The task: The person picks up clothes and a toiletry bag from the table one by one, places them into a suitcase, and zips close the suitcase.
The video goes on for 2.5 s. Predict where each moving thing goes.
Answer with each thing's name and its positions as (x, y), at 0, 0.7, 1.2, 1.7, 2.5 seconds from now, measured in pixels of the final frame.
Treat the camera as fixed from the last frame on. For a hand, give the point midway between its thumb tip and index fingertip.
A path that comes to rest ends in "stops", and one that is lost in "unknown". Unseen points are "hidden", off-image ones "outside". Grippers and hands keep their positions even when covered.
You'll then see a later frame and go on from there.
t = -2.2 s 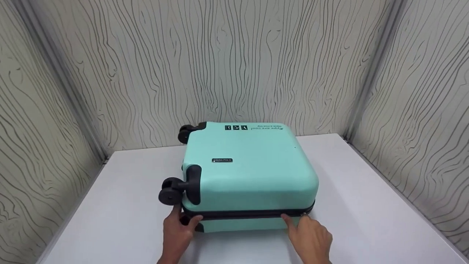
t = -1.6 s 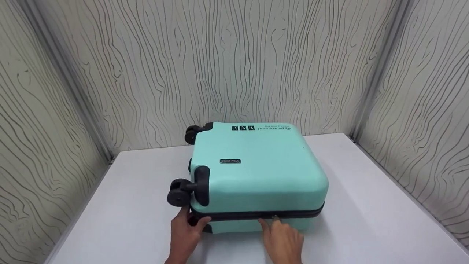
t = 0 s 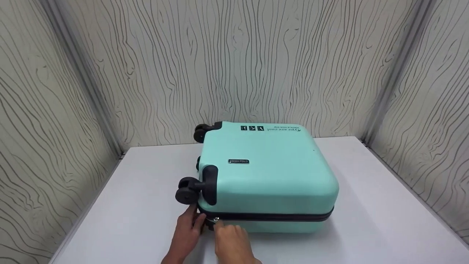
left hand: (211, 213) (203, 212) (204, 220) (242, 247) unknown
right hand: (224, 239) (251, 220) (321, 191) (340, 165) unknown

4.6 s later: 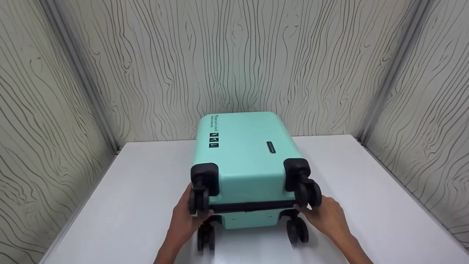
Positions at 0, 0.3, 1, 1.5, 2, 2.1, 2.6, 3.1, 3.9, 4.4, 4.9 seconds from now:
left hand: (209, 199) (208, 199) (208, 200) (208, 200) (208, 200) (208, 200) (208, 200) (203, 202) (201, 204) (201, 204) (195, 200)
right hand: (309, 215) (307, 218) (298, 223) (285, 224) (269, 231) (264, 230) (243, 230) (238, 231) (236, 230) (225, 232) (269, 182)

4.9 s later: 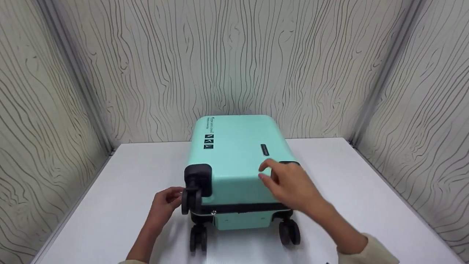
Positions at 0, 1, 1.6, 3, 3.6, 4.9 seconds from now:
left hand: (190, 200) (195, 213) (198, 223) (210, 228) (213, 229) (213, 232)
right hand: (264, 183) (276, 158) (276, 157) unknown

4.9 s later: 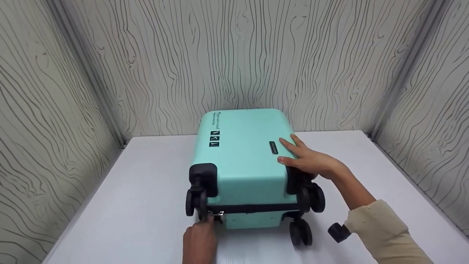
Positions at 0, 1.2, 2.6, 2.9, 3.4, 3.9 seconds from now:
left hand: (219, 229) (225, 233) (230, 237) stops

